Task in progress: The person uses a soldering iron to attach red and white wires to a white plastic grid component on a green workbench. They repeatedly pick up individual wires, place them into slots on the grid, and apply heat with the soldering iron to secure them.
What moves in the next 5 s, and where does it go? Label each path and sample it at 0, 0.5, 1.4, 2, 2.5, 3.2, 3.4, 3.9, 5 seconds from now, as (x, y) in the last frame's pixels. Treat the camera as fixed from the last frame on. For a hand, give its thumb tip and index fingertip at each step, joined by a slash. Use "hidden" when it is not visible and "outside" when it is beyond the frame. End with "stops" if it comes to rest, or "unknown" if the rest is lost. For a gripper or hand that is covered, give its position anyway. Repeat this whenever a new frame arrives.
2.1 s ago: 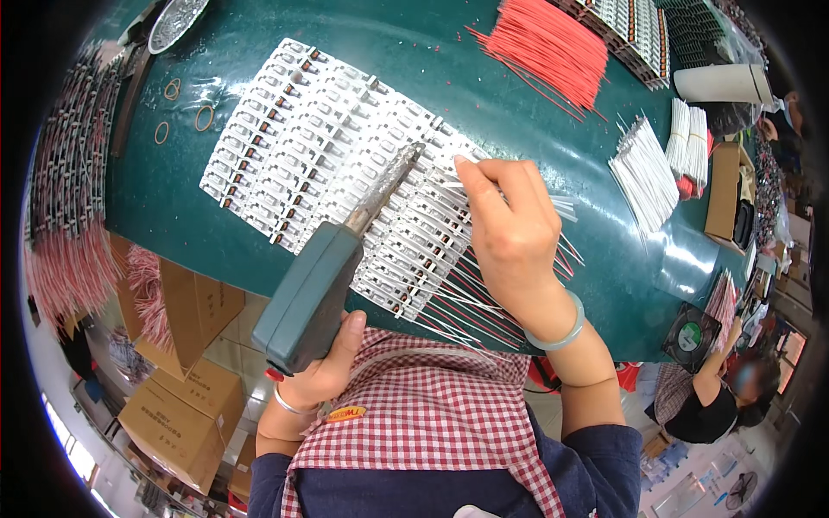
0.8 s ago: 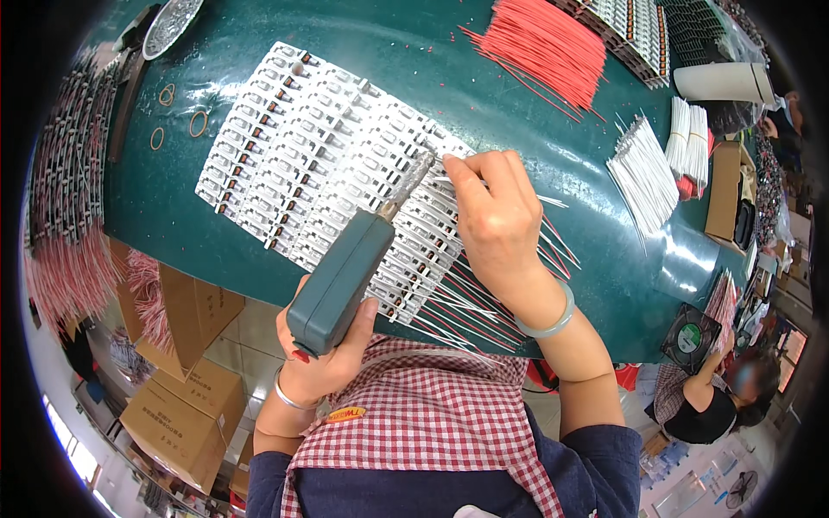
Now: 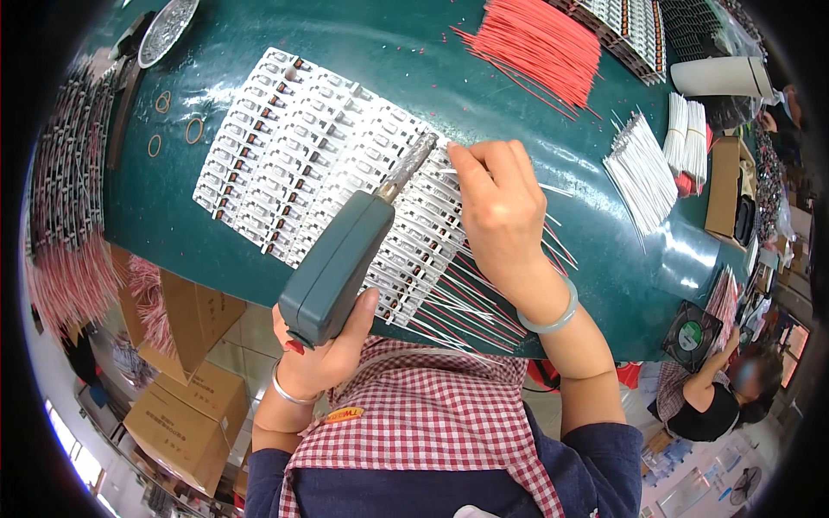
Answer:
dark green soldering gun: (347, 249) (353, 249) (363, 233) (95, 350) (134, 217) (312, 269) (315, 269) (305, 271) (253, 265)
small bunch of white wires: (505, 176) (500, 175) (502, 165) (527, 161) (640, 149) hidden hidden hidden hidden
left hand: (371, 295)/(360, 276) (370, 292)/(360, 280) (379, 277)/(369, 261) (101, 300)/(74, 269) (183, 227)/(164, 208) (339, 305)/(319, 279) (343, 305)/(326, 280) (334, 306)/(316, 281) (295, 293)/(275, 269)
right hand: (466, 178)/(460, 147) (462, 175)/(456, 147) (466, 164)/(457, 135) (496, 157)/(487, 134) (637, 151)/(637, 135) (432, 188)/(434, 187) (433, 187)/(434, 184) (505, 167)/(511, 162) (619, 152)/(620, 149)

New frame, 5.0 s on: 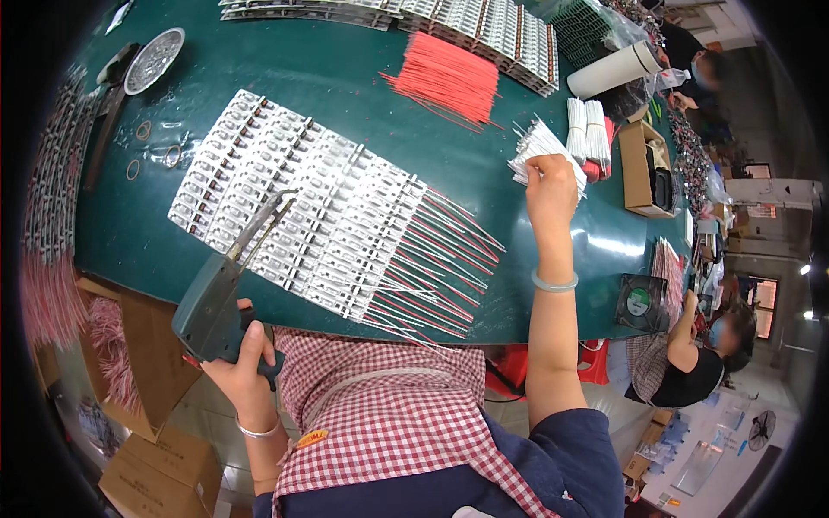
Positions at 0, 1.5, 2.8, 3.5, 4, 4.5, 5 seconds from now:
dark green soldering gun: (214, 295) (190, 263) (308, 238) (291, 251) (291, 259) (302, 254) (282, 268)
small bunch of red wires: hidden (440, 107) (425, 188) stops
left hand: (253, 321)/(234, 300) (232, 298)/(200, 257) (325, 270)/(313, 256) (315, 281)/(300, 266) (315, 292)/(299, 275) (318, 283)/(305, 267) (306, 299)/(290, 278)
right hand: (532, 167)/(532, 164) (422, 147)/(420, 143) (404, 197)/(394, 167) (402, 194)/(392, 166) (396, 202)/(390, 174) stops

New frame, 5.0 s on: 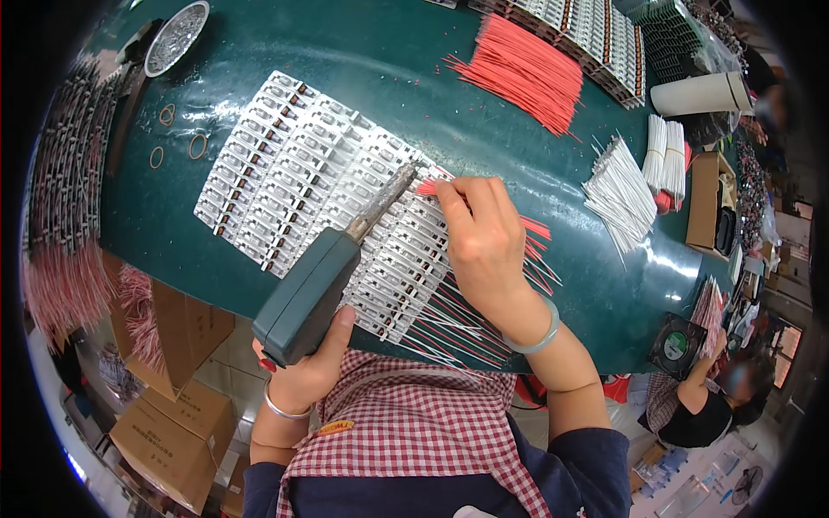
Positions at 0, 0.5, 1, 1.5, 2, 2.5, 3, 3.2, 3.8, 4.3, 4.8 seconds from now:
dark green soldering gun: (319, 278) (326, 280) (335, 279) (317, 287) (324, 291) (315, 298) (306, 306) (315, 306) (322, 303) (312, 308) (304, 311)
small bunch of red wires: (483, 207) (476, 217) (475, 217) (474, 218) (470, 226) (470, 227) (464, 236) (464, 236) (462, 236) (461, 237) (463, 247)
left hand: (343, 313)/(326, 290) (350, 315)/(335, 298) (349, 312)/(338, 293) (342, 321)/(326, 301) (343, 325)/(331, 309) (338, 330)/(327, 312) (332, 335)/(319, 320) (336, 335)/(324, 320) (338, 334)/(327, 319) (336, 339)/(324, 321) (330, 341)/(314, 322)
right hand: (449, 213)/(447, 184) (448, 228)/(441, 194) (446, 227)/(439, 193) (443, 225)/(439, 194) (441, 238)/(434, 204) (440, 237)/(433, 207) (439, 248)/(427, 216) (436, 248)/(426, 215) (435, 243)/(426, 214) (435, 242)/(426, 215) (435, 256)/(426, 224)

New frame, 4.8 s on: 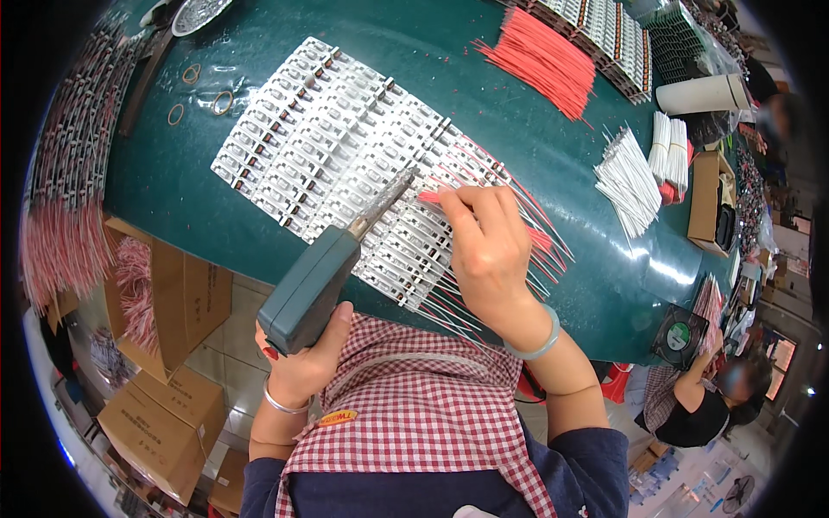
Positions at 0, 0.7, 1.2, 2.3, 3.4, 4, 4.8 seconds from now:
dark green soldering gun: (320, 273) (333, 275) (316, 283) (324, 286) (319, 297) (305, 303) (313, 306)
small bunch of red wires: (486, 215) (479, 218) (478, 216) (472, 227) (463, 236) (462, 235) (458, 245)
left hand: (344, 306)/(330, 285) (349, 309)/(339, 293) (341, 314)/(328, 294) (340, 317)/(331, 301) (336, 326)/(327, 313) (329, 333)/(317, 315) (333, 333)/(322, 321)
right hand: (457, 224)/(452, 189) (448, 223)/(444, 195) (450, 225)/(446, 194) (443, 231)/(436, 204) (437, 241)/(428, 213) (433, 238)/(428, 213) (431, 250)/(422, 225)

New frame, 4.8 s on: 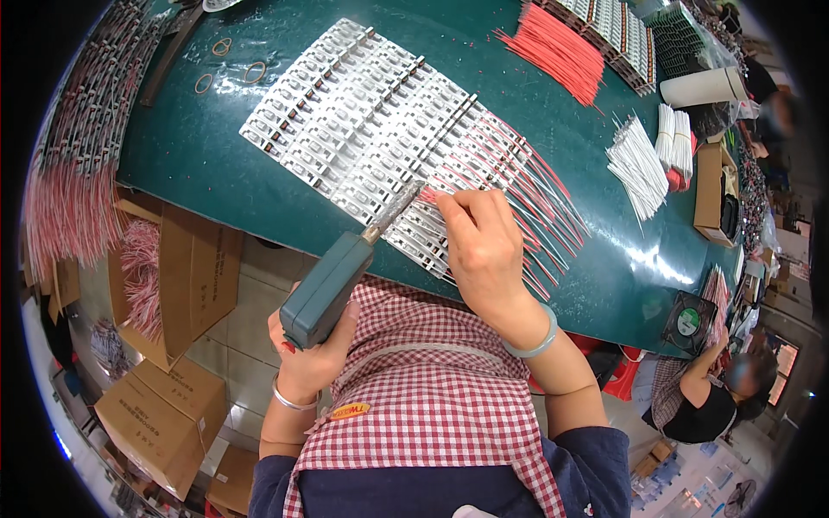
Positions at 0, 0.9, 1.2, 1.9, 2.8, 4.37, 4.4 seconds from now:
dark green soldering gun: (334, 276) (320, 281) (325, 284) (324, 287) (322, 294) (325, 305) (325, 306)
small bunch of red wires: (482, 216) (480, 219) (476, 223) (474, 224) (468, 232) (460, 241) (460, 241)
left hand: (353, 305)/(343, 292) (346, 313)/(333, 294) (347, 314)/(336, 300) (347, 314)/(337, 300) (342, 323)/(329, 307) (340, 331)/(329, 316) (340, 331)/(329, 316)
right hand: (454, 222)/(447, 195) (454, 225)/(449, 197) (446, 227)/(441, 202) (439, 221)/(440, 205) (437, 234)/(434, 213) (428, 241)/(424, 226) (428, 241)/(425, 226)

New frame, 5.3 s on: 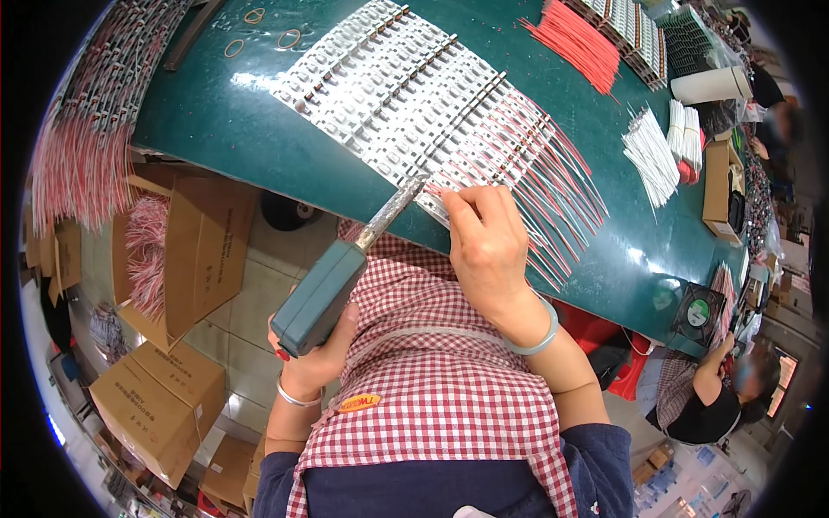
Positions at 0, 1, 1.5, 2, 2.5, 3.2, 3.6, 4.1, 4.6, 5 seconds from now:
dark green soldering gun: (328, 282) (333, 287) (318, 290) (312, 285) (314, 281) (319, 283) (334, 283) (330, 283) (319, 277) (307, 259)
small bunch of red wires: (484, 212) (480, 223) (479, 223) (484, 229) (482, 226) (479, 224) (478, 224) (476, 224) (476, 226) (585, 108)
left hand: (353, 310)/(337, 291) (350, 312)/(340, 298) (345, 315)/(332, 300) (341, 314)/(327, 294) (340, 312)/(325, 288) (344, 312)/(330, 295) (350, 311)/(340, 299) (350, 311)/(338, 298) (344, 308)/(331, 287) (339, 288)/(316, 256)
right hand: (455, 211)/(451, 193) (451, 220)/(443, 203) (450, 220)/(444, 202) (452, 222)/(447, 206) (447, 215)/(446, 209) (451, 220)/(441, 203) (444, 215)/(439, 202) (444, 214)/(439, 201) (444, 220)/(438, 203) (566, 109)/(569, 103)

